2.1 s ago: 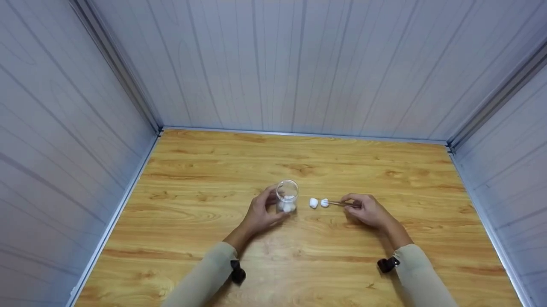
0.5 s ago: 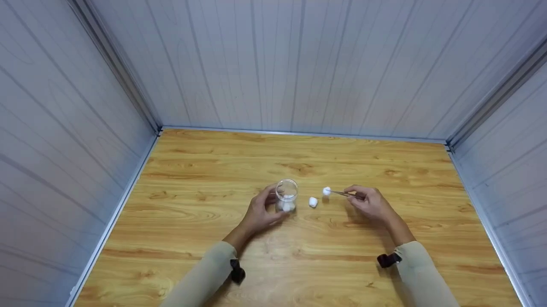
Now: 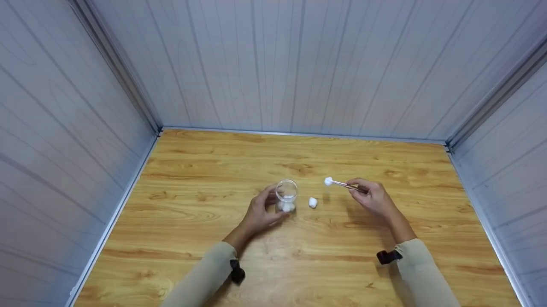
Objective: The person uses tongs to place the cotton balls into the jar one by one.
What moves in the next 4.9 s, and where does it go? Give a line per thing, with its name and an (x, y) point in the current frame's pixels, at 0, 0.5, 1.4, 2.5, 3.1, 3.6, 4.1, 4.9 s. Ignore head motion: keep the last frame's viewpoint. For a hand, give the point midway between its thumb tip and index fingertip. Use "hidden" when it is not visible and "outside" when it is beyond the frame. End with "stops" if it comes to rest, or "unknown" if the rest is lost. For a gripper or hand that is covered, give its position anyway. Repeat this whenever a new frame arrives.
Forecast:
metal tweezers: (346, 185) (345, 182) (335, 179) (310, 182) (307, 183) (311, 181) (322, 180) (334, 186)
white cotton ball: (328, 181) (326, 177) (316, 173) (292, 178) hidden hidden hidden hidden
right hand: (344, 187) (342, 182) (332, 179) (310, 183) (306, 184) (309, 182) (319, 180) (328, 184)

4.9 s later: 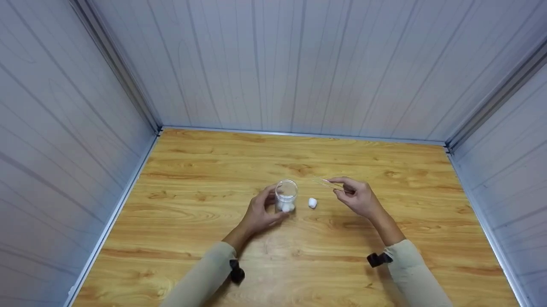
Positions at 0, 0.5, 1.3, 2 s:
metal tweezers: (333, 186) (330, 189) (329, 199) (328, 204)
right hand: (328, 185) (329, 190) (327, 200) (325, 205)

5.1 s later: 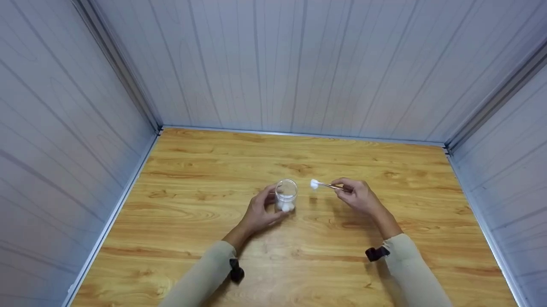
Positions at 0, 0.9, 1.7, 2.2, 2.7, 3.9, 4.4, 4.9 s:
metal tweezers: (332, 186) (326, 180) (312, 181) (306, 183) (305, 182) (326, 182) stops
white cotton ball: (315, 183) (309, 177) (295, 179) (288, 182) (285, 196) stops
right hand: (330, 187) (326, 181) (312, 182) (305, 184) (306, 184) (325, 184) stops

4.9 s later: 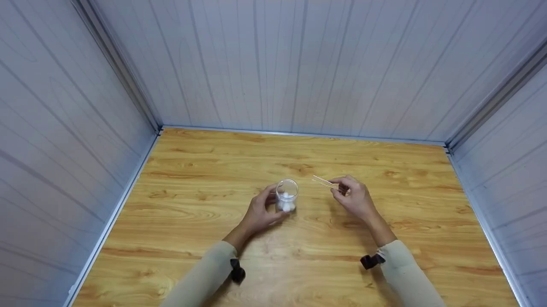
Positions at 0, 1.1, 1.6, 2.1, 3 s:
metal tweezers: (327, 183) (329, 189) (331, 190) (328, 195) (325, 201)
right hand: (328, 185) (329, 194) (328, 193) (325, 193) (320, 195)

